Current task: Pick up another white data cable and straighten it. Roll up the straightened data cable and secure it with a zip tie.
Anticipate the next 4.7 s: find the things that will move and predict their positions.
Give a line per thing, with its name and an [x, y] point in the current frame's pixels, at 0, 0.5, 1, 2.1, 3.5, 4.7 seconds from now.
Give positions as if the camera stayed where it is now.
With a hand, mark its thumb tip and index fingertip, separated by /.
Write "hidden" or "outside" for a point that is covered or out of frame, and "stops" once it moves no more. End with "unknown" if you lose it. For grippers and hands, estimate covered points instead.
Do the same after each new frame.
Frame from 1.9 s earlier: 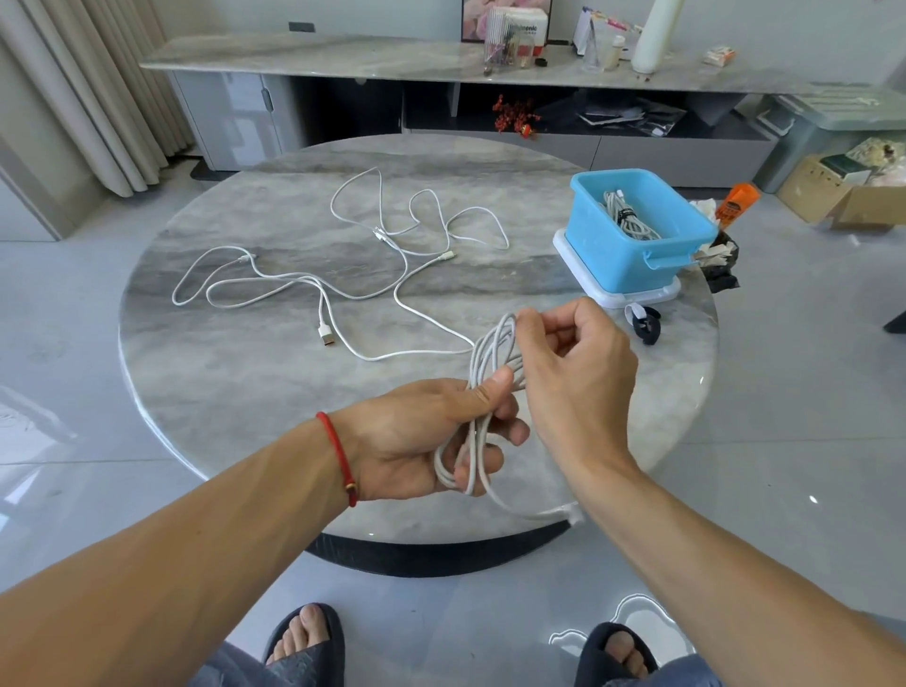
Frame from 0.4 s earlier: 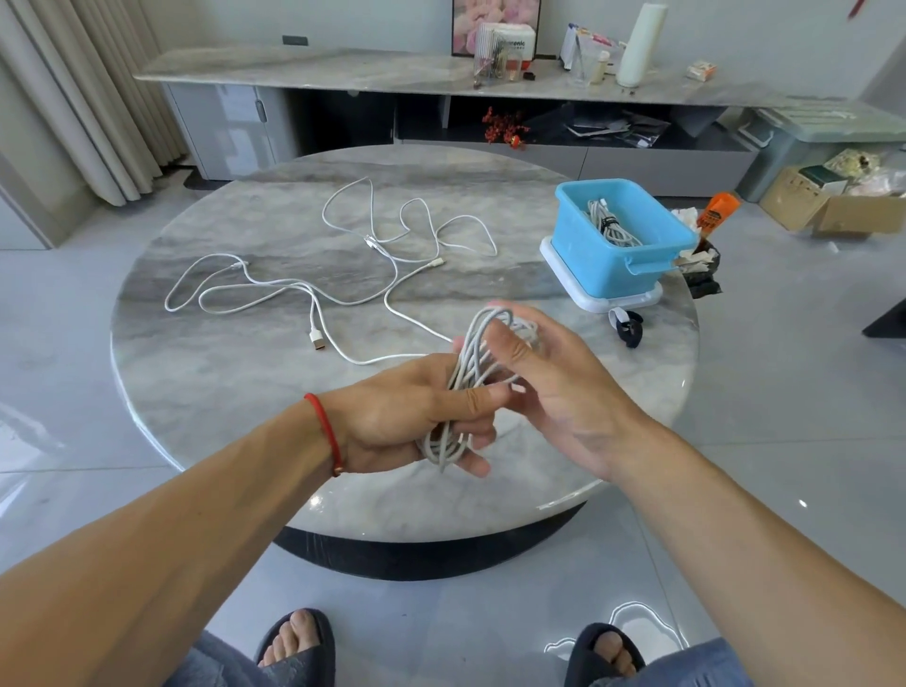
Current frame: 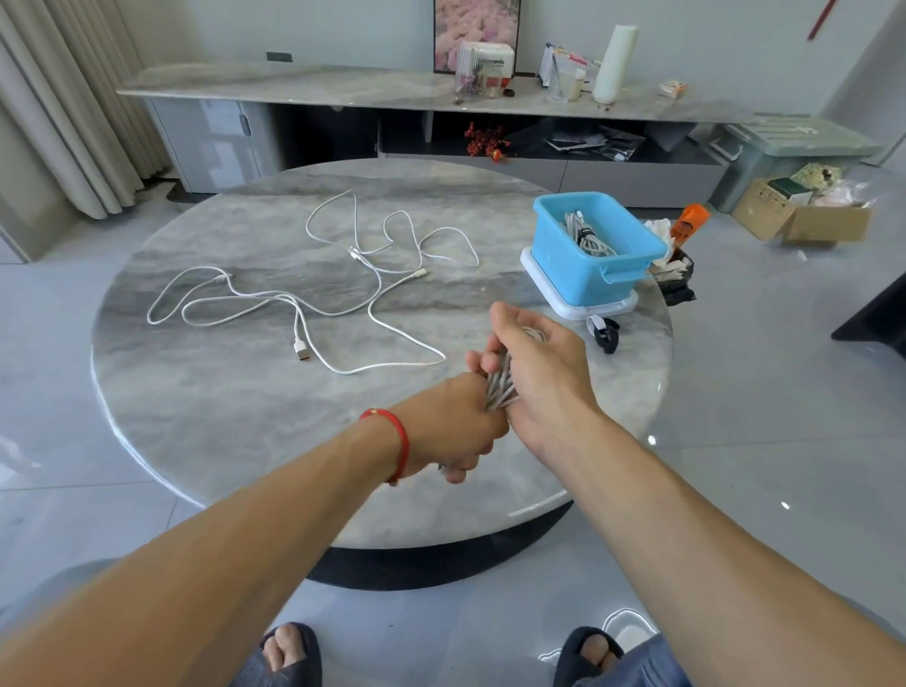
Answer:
thick white data cable: [500, 382] [556, 373] [536, 354] [510, 343] [543, 311] [518, 308]
black velcro cable tie: [607, 337] [609, 331] [611, 326] [589, 334] [583, 335] [544, 346]
black velcro cable tie: [609, 341] [612, 335] [615, 330] [587, 338] [582, 390] [608, 363]
white velcro cable tie: [595, 323] [593, 323] [592, 323] [565, 340] [601, 404] [604, 377]
left hand: [490, 421]/[493, 421] [558, 387]/[533, 382] [534, 366]/[519, 389] [515, 359]/[491, 377] [561, 322]/[573, 338] [539, 316]/[551, 329]
right hand: [490, 304]/[493, 319] [584, 320]/[589, 331] [596, 324]/[628, 340] [601, 347]/[606, 351] [584, 309]/[576, 323] [616, 325]/[590, 327]

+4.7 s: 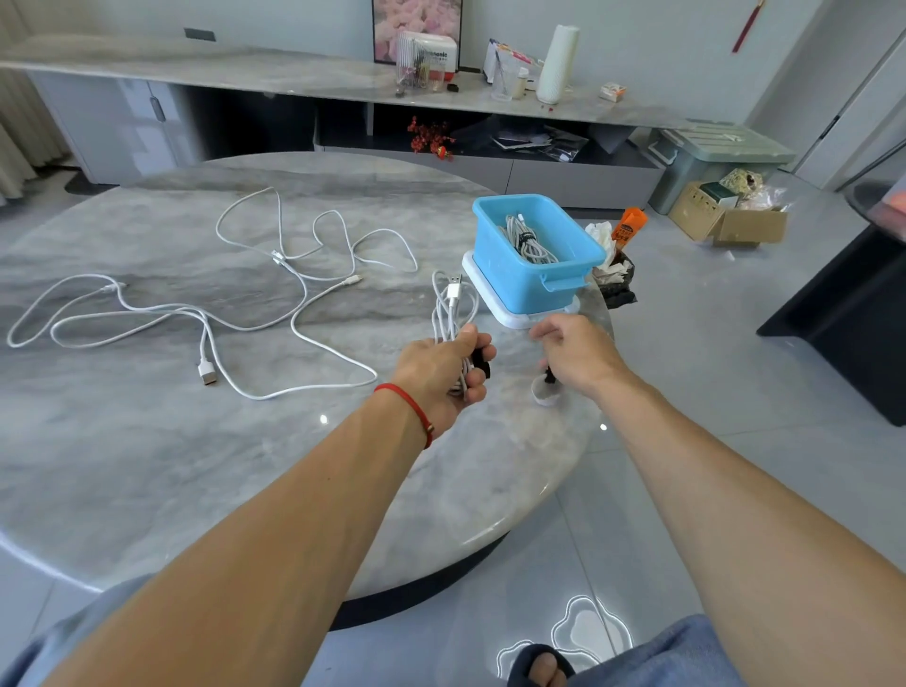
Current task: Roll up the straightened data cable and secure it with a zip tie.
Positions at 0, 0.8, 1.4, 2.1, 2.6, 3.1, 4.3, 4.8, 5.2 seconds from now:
thick white data cable: [452, 323] [440, 356] [452, 388] [462, 396] [464, 376] [440, 333] [535, 556] [473, 516] [459, 483]
black velcro cable tie: [480, 364] [478, 406] [490, 412] [446, 377] [447, 373] [454, 360] [502, 512] [477, 505] [482, 465]
black velcro cable tie: [549, 377] hidden hidden hidden hidden hidden [493, 376] stops
left hand: [475, 331]/[487, 345] [466, 367]/[472, 391] [481, 395]/[475, 419] [475, 386]/[459, 420] [470, 372]/[446, 411] [429, 333]/[430, 362] [503, 515]/[466, 541] [484, 483]/[476, 509] [477, 459]/[493, 469]
right hand: [556, 337]/[531, 338] [485, 394]/[485, 405] [489, 388]/[502, 387] [468, 368]/[455, 389] [468, 366]/[475, 373] [489, 374]/[486, 378] [501, 481]/[483, 472] [476, 457]/[465, 459] [484, 440]/[481, 441]

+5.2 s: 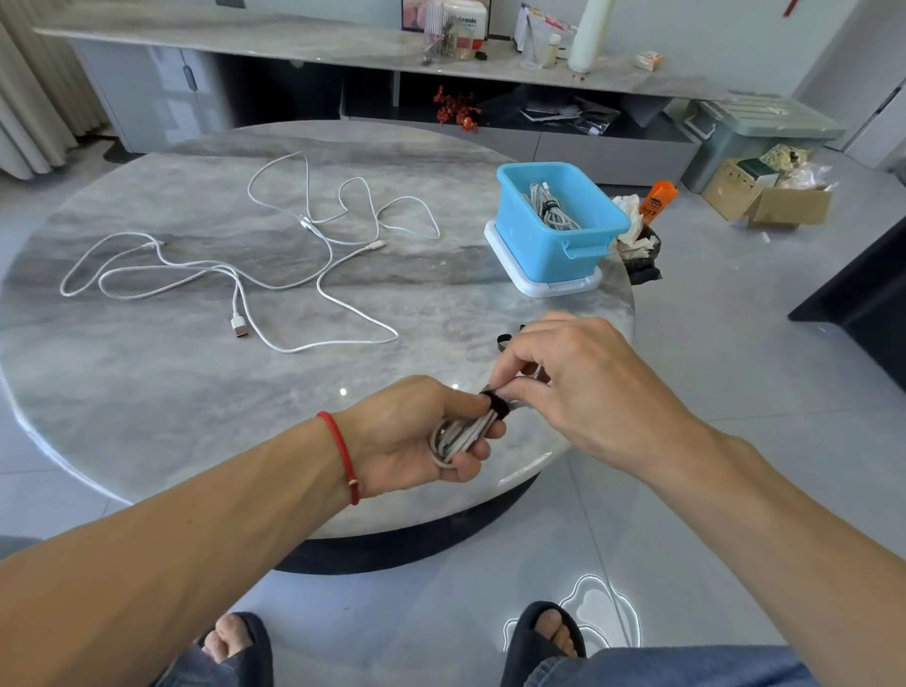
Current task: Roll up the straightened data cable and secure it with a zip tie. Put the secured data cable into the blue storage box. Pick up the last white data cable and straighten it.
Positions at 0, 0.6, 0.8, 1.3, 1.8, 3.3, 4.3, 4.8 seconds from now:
thick white data cable: [474, 422] [448, 362] [439, 354] [493, 318] [565, 164] [571, 206] stops
white data cable: [236, 280] [236, 280] [236, 280] [236, 280] [236, 280] [237, 279] [333, 405] [288, 434]
black velcro cable tie: [497, 404] [471, 350] [466, 352] [519, 322] [578, 177] [574, 206] stops
left hand: [492, 409]/[507, 419] [462, 363]/[476, 358] [455, 358]/[467, 361] [493, 291]/[502, 326] [502, 198]/[528, 222] [292, 300]/[315, 301] [309, 396]/[375, 342] [339, 394]/[337, 387]
right hand: [499, 389]/[496, 389] [485, 365]/[482, 359] [482, 366]/[472, 352] [506, 330]/[514, 329] [591, 180]/[592, 191] [330, 323]/[342, 314] [393, 407]/[392, 404] [441, 359]/[420, 325]

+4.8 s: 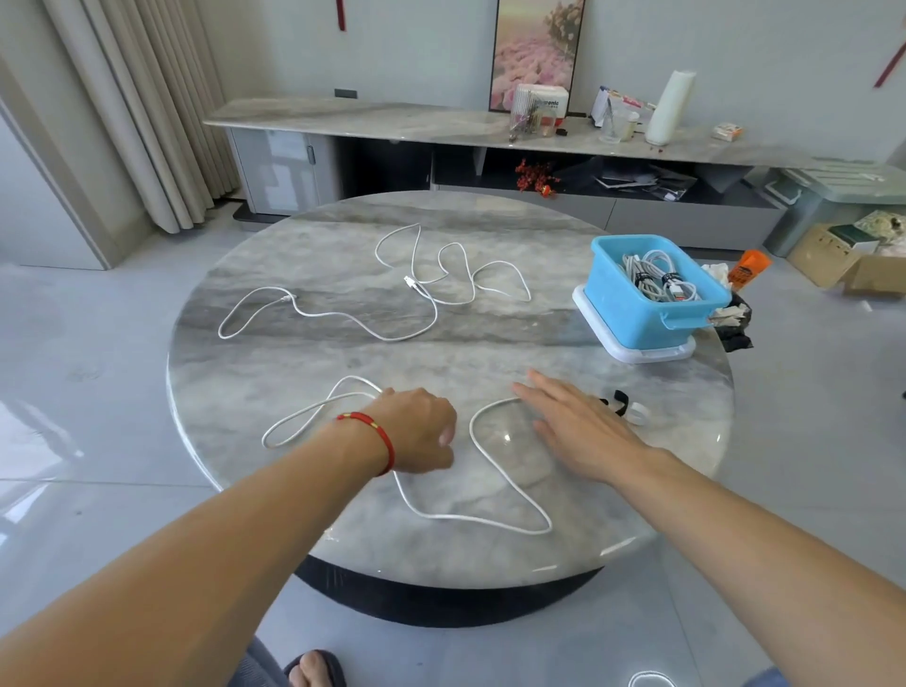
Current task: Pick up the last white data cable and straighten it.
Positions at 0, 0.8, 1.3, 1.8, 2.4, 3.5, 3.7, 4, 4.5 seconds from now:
white data cable: [396, 479] [506, 477] [503, 407] [468, 376] [484, 429] [526, 380] [529, 390] [527, 363] [446, 366]
left hand: [450, 447]/[445, 438] [531, 406]/[537, 412] [523, 391]/[547, 411] [477, 309]/[494, 332] [491, 401]/[492, 442] [524, 401]/[515, 417] [529, 412]/[511, 438] [541, 376]/[525, 411] [463, 330]/[465, 361]
right hand: [540, 420]/[519, 384] [529, 409]/[538, 413] [525, 386]/[551, 405] [464, 441]/[469, 486] [446, 455]/[503, 449] [557, 370]/[537, 374] [562, 365]/[543, 368] [575, 335]/[549, 350] [481, 466]/[474, 491]

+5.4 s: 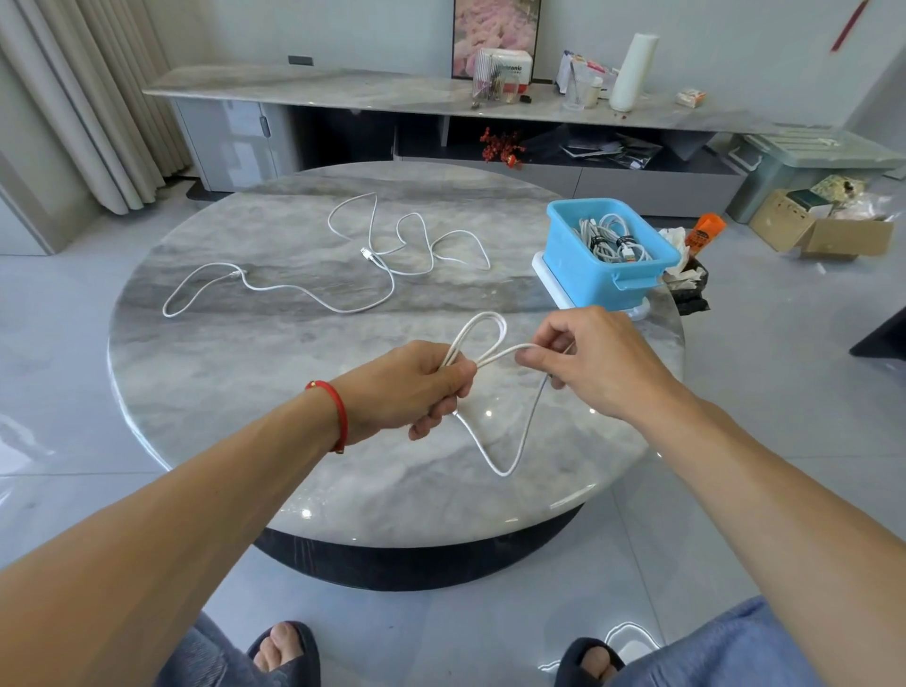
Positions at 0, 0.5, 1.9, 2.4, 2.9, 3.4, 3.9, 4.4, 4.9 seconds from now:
white data cable: [474, 361] [485, 366] [509, 367] [496, 339] [501, 337] [492, 341] [474, 347] [500, 341] [486, 404]
black velcro cable tie: [564, 367] [564, 367] [564, 367] [564, 367] [563, 412] [506, 399] [469, 414] [519, 393] [519, 393]
white velcro cable tie: [589, 371] [589, 371] [589, 371] [589, 371] [597, 364] [517, 377] [552, 366] [557, 367] [523, 396]
left hand: [472, 366]/[458, 396] [488, 378]/[482, 405] [509, 383]/[493, 403] [494, 360]/[492, 380] [507, 353]/[511, 381] [503, 355]/[505, 382] [467, 366]/[464, 382] [500, 360]/[497, 381] [536, 350]/[517, 415]
right hand: [514, 352]/[539, 363] [524, 331]/[517, 338] [519, 383]/[516, 371] [579, 387]/[584, 357] [576, 380]/[580, 383] [527, 366]/[525, 357] [568, 361]/[564, 350] [553, 355]/[546, 356] [521, 360]/[511, 371]

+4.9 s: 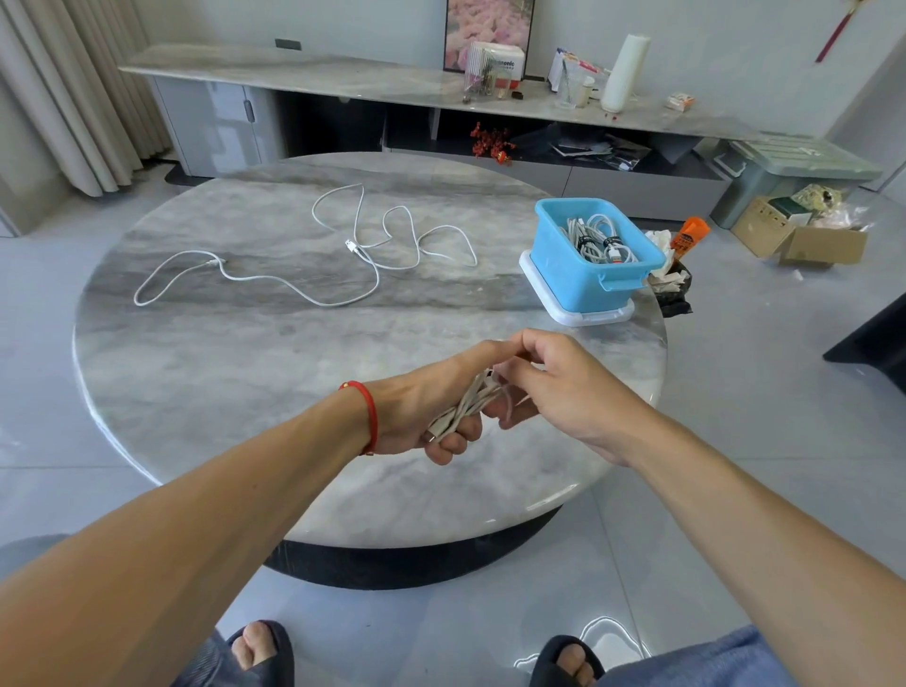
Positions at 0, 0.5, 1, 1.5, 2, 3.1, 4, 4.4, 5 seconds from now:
white data cable: [467, 404] [462, 416] [471, 327] [497, 335] [532, 450] [465, 380] [614, 206] [585, 221] [587, 229]
white velcro cable tie: [505, 397] [498, 422] [482, 340] [497, 350] [511, 418] [476, 374] [624, 218] hidden hidden
left hand: [519, 350]/[499, 416] [502, 373]/[510, 438] [466, 305]/[473, 344] [488, 316]/[477, 333] [509, 441]/[489, 437] [461, 381]/[481, 380] [548, 255]/[550, 273] [489, 251]/[496, 261] [315, 292]/[324, 291]
right hand: [504, 360]/[494, 371] [482, 391]/[480, 375] [496, 348]/[508, 330] [515, 346]/[510, 358] [514, 414]/[505, 399] [489, 387]/[480, 379] [626, 226]/[619, 232] [609, 241]/[602, 259] [364, 295]/[344, 275]

